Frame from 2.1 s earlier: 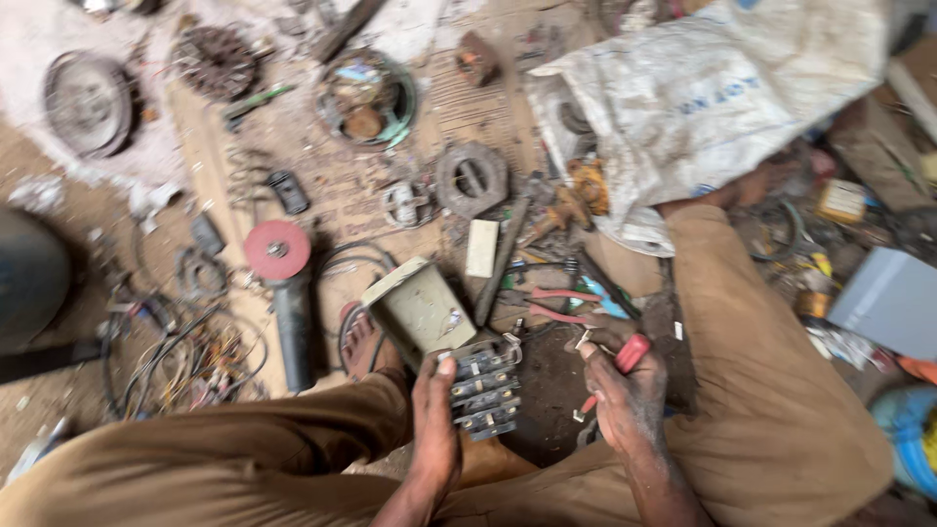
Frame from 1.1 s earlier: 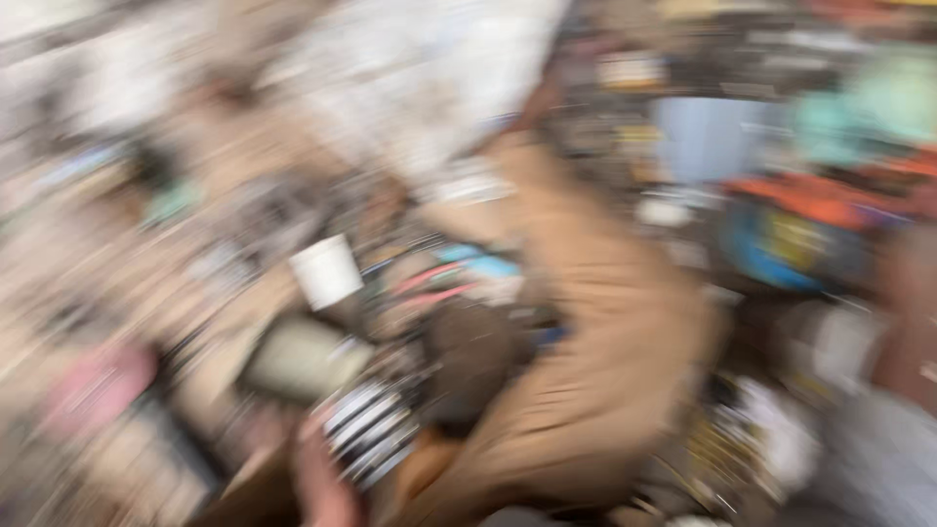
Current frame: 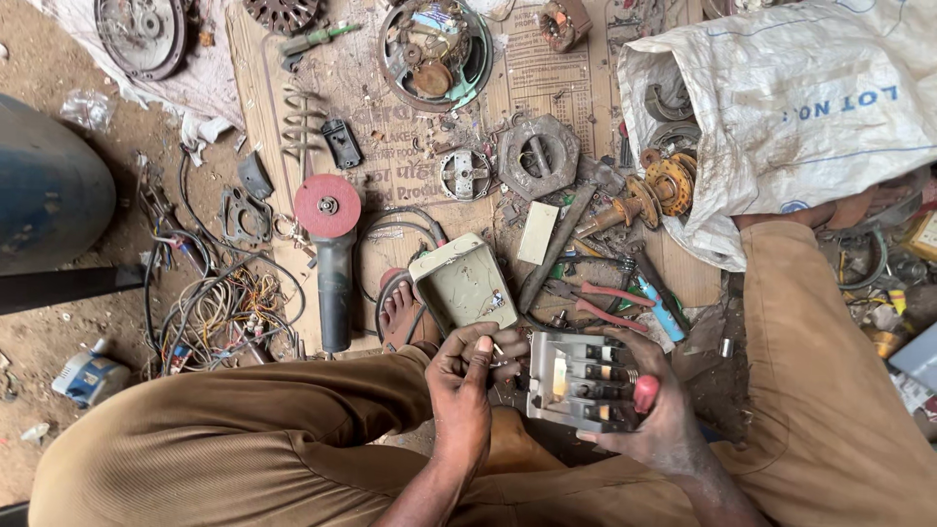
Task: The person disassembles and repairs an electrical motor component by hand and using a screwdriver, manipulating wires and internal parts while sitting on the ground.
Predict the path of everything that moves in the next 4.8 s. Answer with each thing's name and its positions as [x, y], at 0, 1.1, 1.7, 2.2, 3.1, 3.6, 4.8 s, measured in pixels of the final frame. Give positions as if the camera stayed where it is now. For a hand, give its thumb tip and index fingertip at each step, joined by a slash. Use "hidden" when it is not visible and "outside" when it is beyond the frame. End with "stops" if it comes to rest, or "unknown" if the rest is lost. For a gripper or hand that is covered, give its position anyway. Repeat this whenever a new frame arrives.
black contactor block with grey metal base plate: [583, 381] [575, 391] [574, 411] [565, 417] [523, 395] [515, 387] [501, 419]
red screwdriver: [644, 395] [623, 431] [618, 386] [618, 392] [663, 349] [651, 362] [631, 466]
left hand: [484, 339]/[496, 329] [543, 374]/[539, 379] [555, 392]/[564, 367] [583, 421]/[528, 373] [490, 376]/[503, 358] [486, 380]/[519, 332] [528, 440]/[510, 397]
right hand: [585, 439]/[617, 336] [627, 383]/[602, 374] [599, 368]/[591, 381] [605, 350]/[580, 366] [701, 373]/[678, 349] [705, 384]/[666, 353] [655, 492]/[644, 458]

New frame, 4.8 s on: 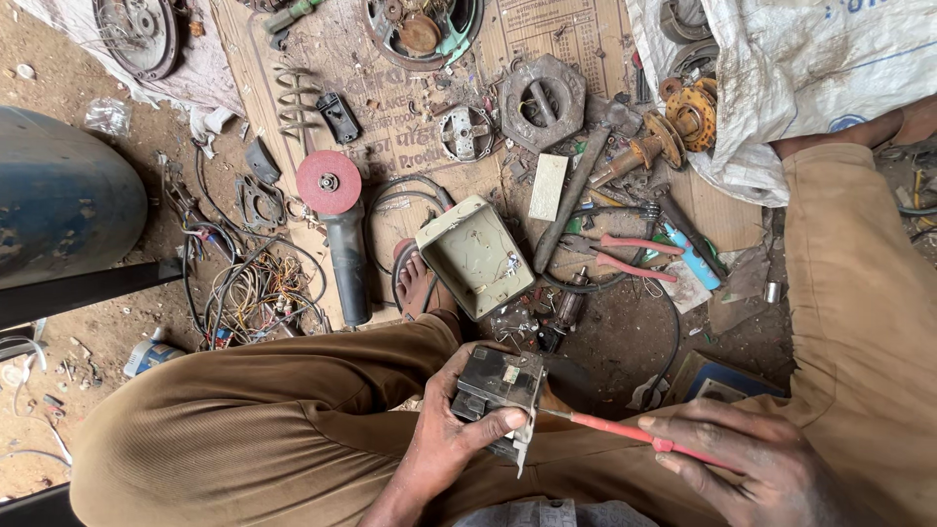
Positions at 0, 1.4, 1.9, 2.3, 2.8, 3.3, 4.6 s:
black contactor block with grey metal base plate: [498, 395] [493, 423] [477, 447] [479, 452] [476, 452] [477, 453] [479, 461]
red screwdriver: [644, 436] [623, 463] [598, 482] [591, 487] [593, 487] [593, 495] [587, 508]
left hand: [523, 417]/[510, 371] [508, 449]/[470, 373] [459, 449]/[484, 409] [457, 447]/[482, 410] [473, 432]/[481, 419] [475, 435]/[482, 421] [477, 444]/[478, 426]
right hand: [671, 462]/[658, 428] [665, 496]/[644, 448] [626, 513]/[608, 477] [617, 518]/[587, 482] [624, 520]/[591, 489] outside/[594, 496] outside/[599, 499]

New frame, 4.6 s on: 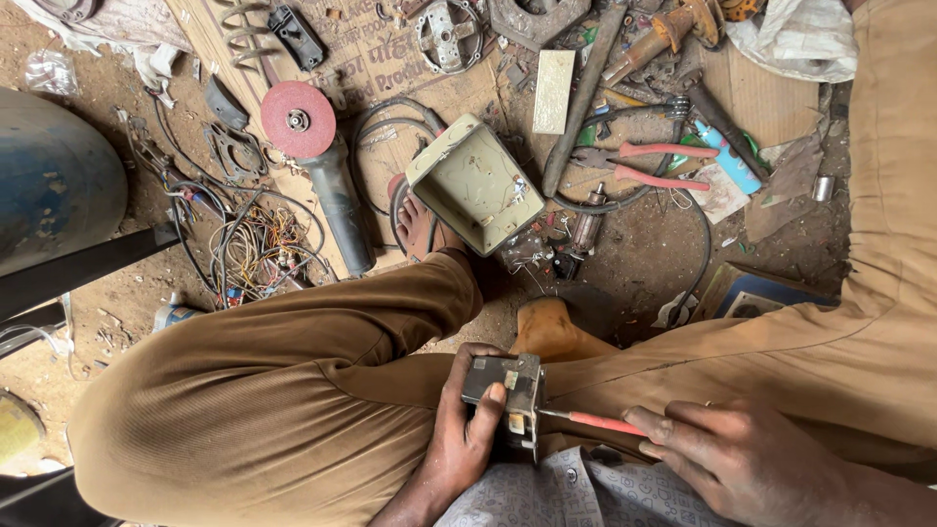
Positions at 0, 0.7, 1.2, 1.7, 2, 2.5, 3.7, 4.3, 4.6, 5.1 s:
black contactor block with grey metal base plate: [504, 398] [505, 393] [505, 386] [507, 376] [503, 377] [497, 375] [496, 372] [500, 388] stops
red screwdriver: [624, 426] [632, 417] [625, 408] [629, 388] [630, 385] [626, 385] [628, 378] [634, 362] [629, 377] [628, 381]
left hand: [499, 382]/[499, 363] [496, 381]/[500, 360] [496, 369]/[501, 354] [489, 357]/[485, 332] [489, 357]/[496, 344] [485, 358]/[493, 344] [445, 343]/[489, 335] [470, 354]/[496, 349] [476, 361]/[496, 351] [482, 370]/[496, 353]
right hand: [678, 472]/[635, 417] [652, 447]/[637, 410] [660, 440]/[648, 399] [668, 419]/[662, 384] [667, 415]/[663, 378] [664, 414]/[658, 381] [651, 409]/[658, 375] [657, 385]/[640, 358] [655, 401]/[640, 375] [657, 410]/[645, 386]

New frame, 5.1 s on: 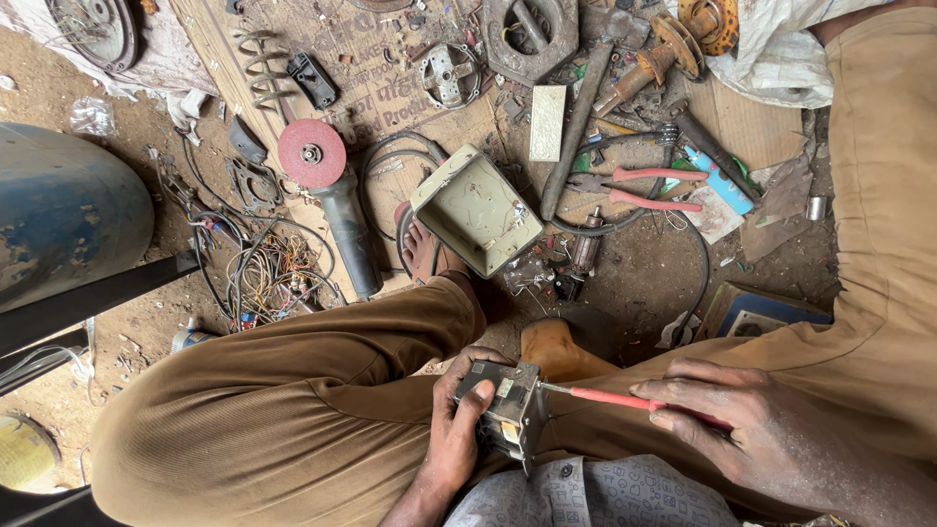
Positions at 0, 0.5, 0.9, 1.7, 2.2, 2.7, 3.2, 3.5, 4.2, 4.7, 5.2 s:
black contactor block with grey metal base plate: [501, 408] [503, 408] [513, 419] [503, 419] [508, 422] [503, 423] [503, 399] [506, 396] [498, 395] [519, 501] [565, 479]
red screwdriver: [634, 401] [636, 403] [640, 423] [628, 426] [635, 423] [621, 429] [626, 394] [622, 378] [523, 164] [473, 157] [416, 149]
left hand: [489, 388]/[503, 372] [498, 395]/[508, 376] [506, 406]/[511, 388] [493, 401]/[498, 378] [503, 409]/[510, 398] [497, 406]/[504, 398] [496, 383]/[502, 375] [491, 375]/[501, 359] [461, 368]/[480, 352] [420, 438]/[500, 424] [474, 387]/[555, 419]
right hand: [663, 430]/[651, 406] [664, 434]/[653, 407] [664, 456]/[642, 420] [655, 460]/[630, 416] [655, 454]/[635, 417] [653, 463]/[624, 415] [650, 417]/[633, 385] [645, 396]/[628, 370] [551, 166]/[536, 135] [676, 494]/[647, 433] outside

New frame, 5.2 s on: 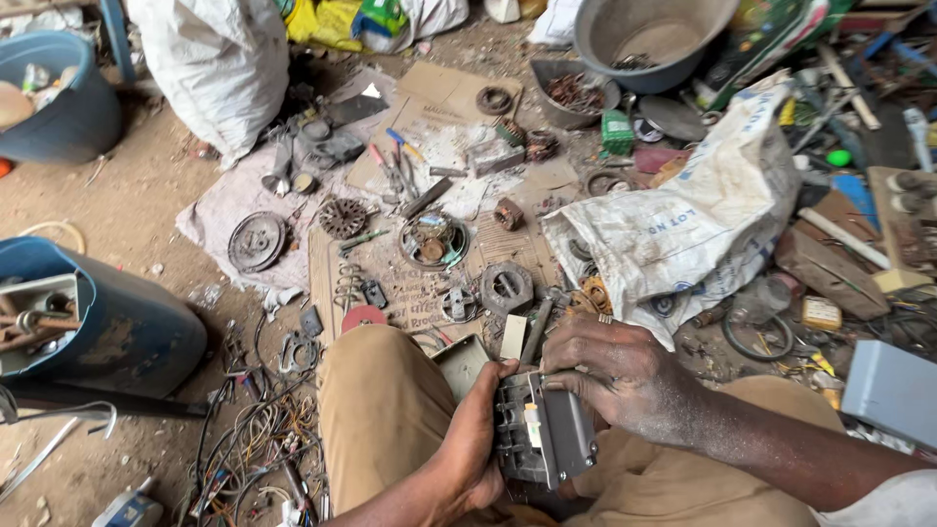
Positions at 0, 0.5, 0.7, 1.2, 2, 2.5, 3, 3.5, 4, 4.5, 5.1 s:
black contactor block with grey metal base plate: [542, 429] [504, 415] [461, 431] hidden hidden [411, 509] [487, 466] [466, 459] [455, 459] [446, 464] [444, 473]
red screwdriver: [469, 354] [449, 349] stops
yellow screwdriver with blue handle: [406, 145] [406, 145] [406, 145] [406, 145] [472, 149] [553, 357] [639, 417] [627, 483] [623, 510] [612, 484] [612, 487]
left hand: [508, 365]/[541, 385] [468, 364]/[493, 376] [411, 398]/[424, 399] [369, 392]/[386, 394] [378, 389]/[395, 391] [369, 471]/[389, 467] [441, 430]/[466, 423] [435, 432]/[454, 431] [428, 443]/[443, 439] [433, 452]/[442, 446] [434, 461]/[441, 454]
right hand: [556, 388]/[555, 373] [513, 352]/[508, 334] [490, 198]/[491, 189] [421, 152]/[417, 138] [487, 133]/[493, 126] [512, 341]/[516, 364] [658, 442]/[638, 413] [671, 491]/[651, 468] [673, 512]/[654, 494] [665, 495]/[629, 468] [657, 496]/[636, 468]

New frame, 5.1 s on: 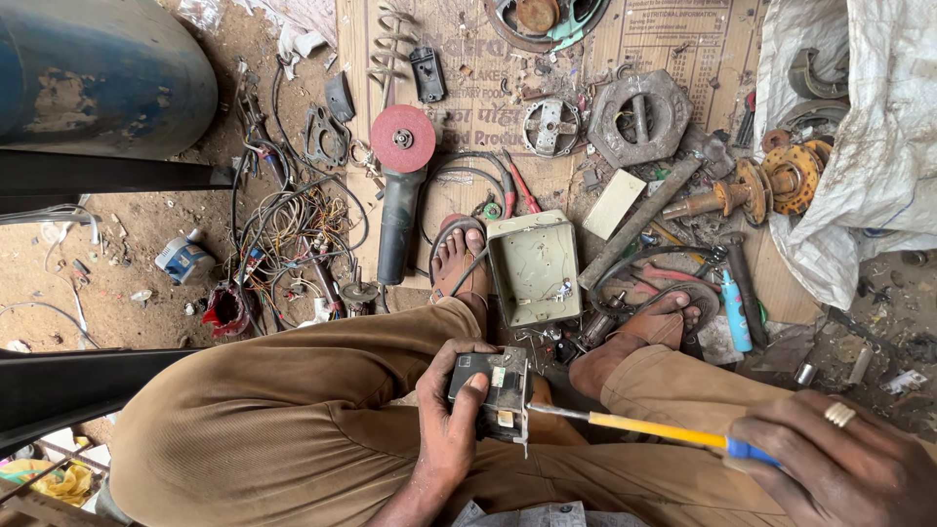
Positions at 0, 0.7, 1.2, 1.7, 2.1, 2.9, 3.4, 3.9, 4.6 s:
black contactor block with grey metal base plate: [490, 394] [502, 397] [514, 402] [517, 403] [516, 403] [522, 412] [521, 430] [509, 423] [507, 419]
yellow screwdriver with blue handle: [695, 438] [704, 425] [713, 431] [714, 431] [714, 431] [692, 420] [694, 410] [684, 442] [690, 443]
left hand: [481, 380]/[490, 360] [491, 382]/[497, 364] [502, 386]/[508, 370] [508, 391]/[512, 372] [505, 388]/[513, 370] [507, 386]/[524, 376] [481, 378]/[517, 373] [470, 381]/[499, 370] [480, 394]/[503, 377]
right hand: [750, 468]/[738, 427] [733, 460]/[722, 428] [704, 457]/[702, 422] [699, 468]/[683, 427] [680, 465]/[673, 433] [621, 429]/[633, 406] [680, 439]/[676, 416] [724, 492]/[698, 445] [727, 492]/[697, 442]

